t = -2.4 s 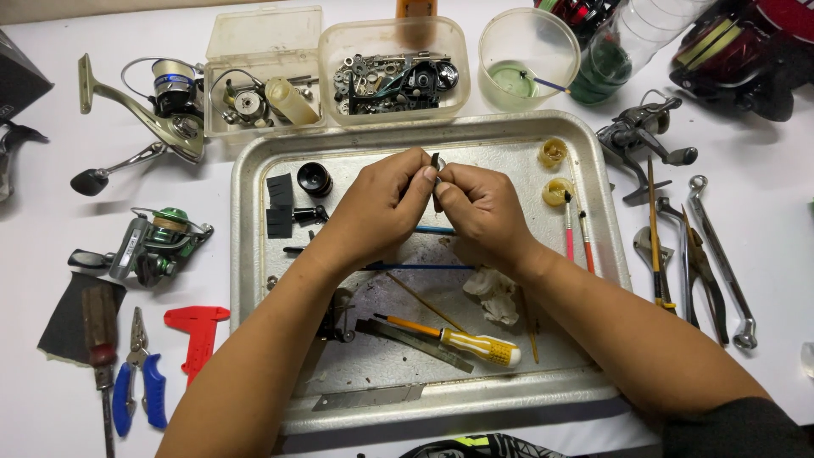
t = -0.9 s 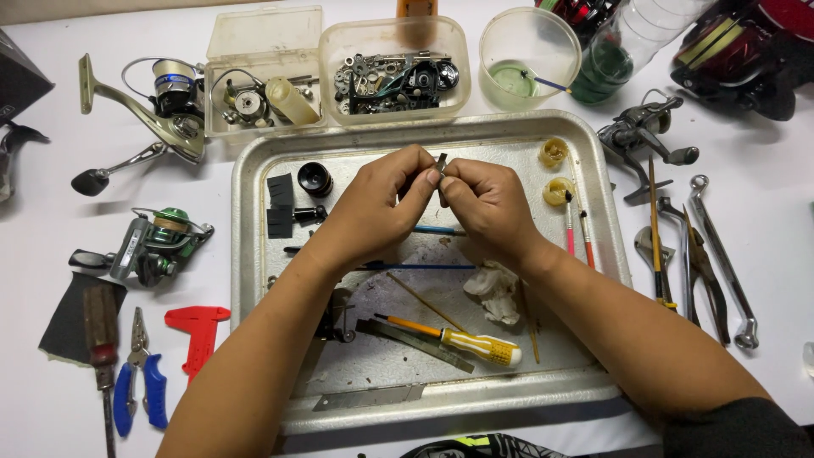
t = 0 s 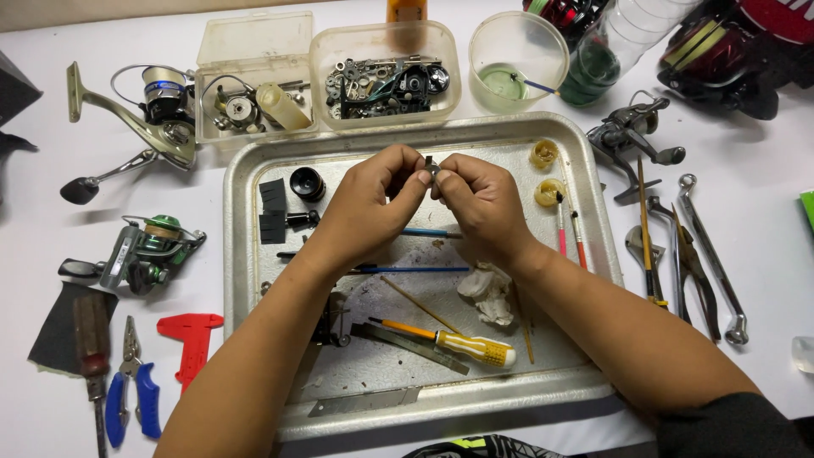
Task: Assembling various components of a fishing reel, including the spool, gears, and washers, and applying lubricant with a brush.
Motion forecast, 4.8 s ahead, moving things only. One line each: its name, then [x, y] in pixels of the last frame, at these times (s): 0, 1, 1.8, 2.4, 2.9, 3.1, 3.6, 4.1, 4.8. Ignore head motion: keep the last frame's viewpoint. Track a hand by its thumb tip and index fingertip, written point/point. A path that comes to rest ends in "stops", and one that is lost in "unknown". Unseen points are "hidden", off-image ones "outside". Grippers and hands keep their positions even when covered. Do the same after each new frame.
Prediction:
right hand: [442, 173]/[433, 196] [430, 179]/[436, 208] [442, 183]/[452, 210] stops

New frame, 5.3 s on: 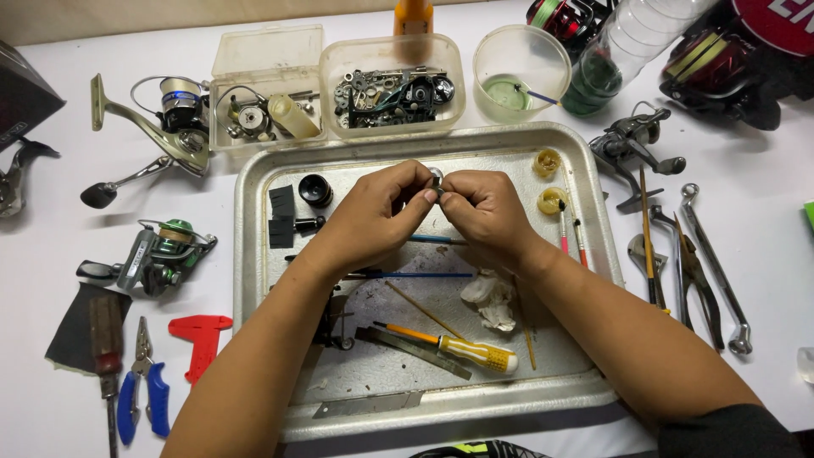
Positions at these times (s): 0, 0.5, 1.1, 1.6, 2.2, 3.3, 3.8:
small folded strip of dark sandpaper: [436, 184] [434, 183] [439, 183] [436, 186] [434, 185] [426, 175] [425, 170]
right hand: [444, 193]/[458, 219] [442, 190]/[459, 218] [443, 190]/[462, 215] [441, 190]/[462, 217] [442, 191]/[461, 216] [438, 181]/[437, 201] [436, 180]/[436, 207]

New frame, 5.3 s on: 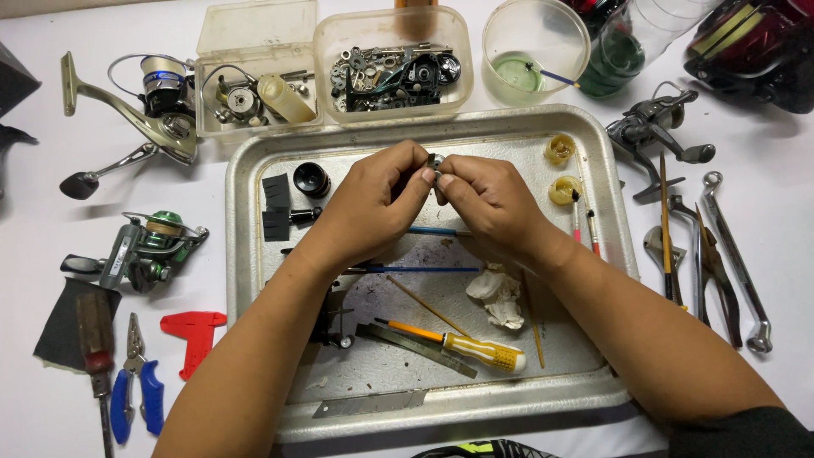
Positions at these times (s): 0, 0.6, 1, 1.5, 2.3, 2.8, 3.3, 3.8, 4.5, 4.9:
small folded strip of dark sandpaper: [431, 162] [433, 160] [415, 142] [429, 150] [390, 131] [383, 131] [386, 133] [399, 136] [422, 150] [428, 162]
dark drag washer: [438, 174] [439, 175] [444, 165] [443, 161] [460, 154] hidden hidden hidden hidden hidden
small grey metal washer: hidden hidden hidden hidden hidden hidden [451, 226] [445, 201] [435, 156] [435, 162]
left hand: [424, 170]/[429, 185] [425, 168]/[433, 187] [413, 151]/[416, 170] [428, 157]/[428, 169] [386, 141]/[394, 154] [382, 141]/[385, 151] [383, 144]/[387, 154] [394, 148]/[401, 151] [419, 164]/[422, 162] [422, 174]/[426, 170]
right hand: [441, 171]/[435, 197] [443, 170]/[437, 200] [458, 159]/[446, 186] [451, 158]/[443, 182] [468, 149]/[469, 176] [455, 209]/[474, 208] [464, 205]/[465, 204] [456, 230]/[454, 218] [434, 161]/[431, 136] [441, 170]/[436, 150]

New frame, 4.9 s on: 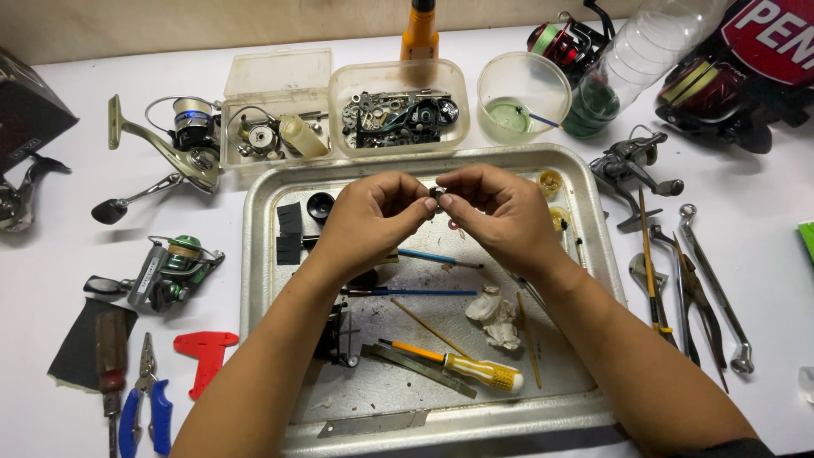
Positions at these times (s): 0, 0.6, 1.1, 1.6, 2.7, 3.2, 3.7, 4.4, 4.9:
small grey metal washer: [439, 193] [444, 204] [439, 197] [442, 204] stops
left hand: [426, 204]/[431, 201] [435, 215]/[439, 212] [425, 199]/[432, 199] [427, 207]/[431, 211] [433, 211]/[433, 217] [436, 213]/[434, 221] [434, 211]/[434, 217] [431, 202]/[436, 206] [430, 210]/[435, 219]
right hand: [444, 200]/[439, 183] [445, 207]/[448, 212] [447, 199]/[440, 206] [445, 202]/[442, 212] [447, 206]/[438, 222] [448, 205]/[445, 226] stops

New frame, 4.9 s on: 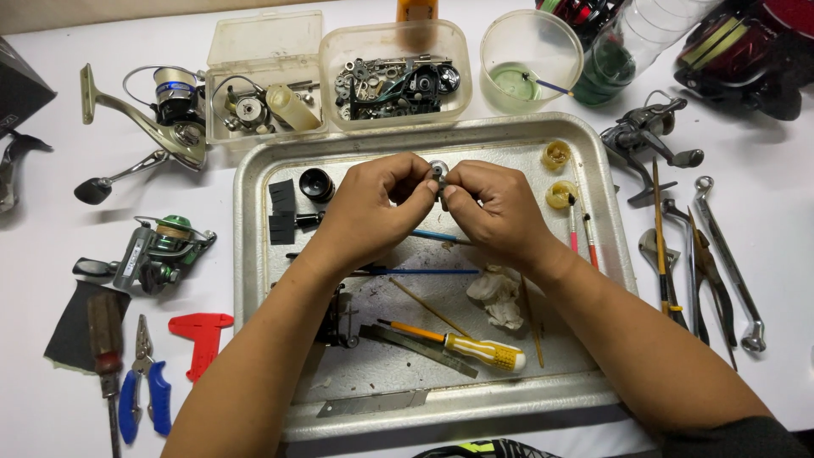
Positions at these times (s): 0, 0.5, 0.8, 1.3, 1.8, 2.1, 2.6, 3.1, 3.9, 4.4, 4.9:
right hand: [445, 181]/[445, 204] [444, 187]/[445, 209] [444, 188]/[445, 209] [442, 188]/[446, 211] [446, 178]/[444, 204] [442, 181]/[446, 210] [453, 182]/[453, 207] [452, 188]/[457, 215] stops

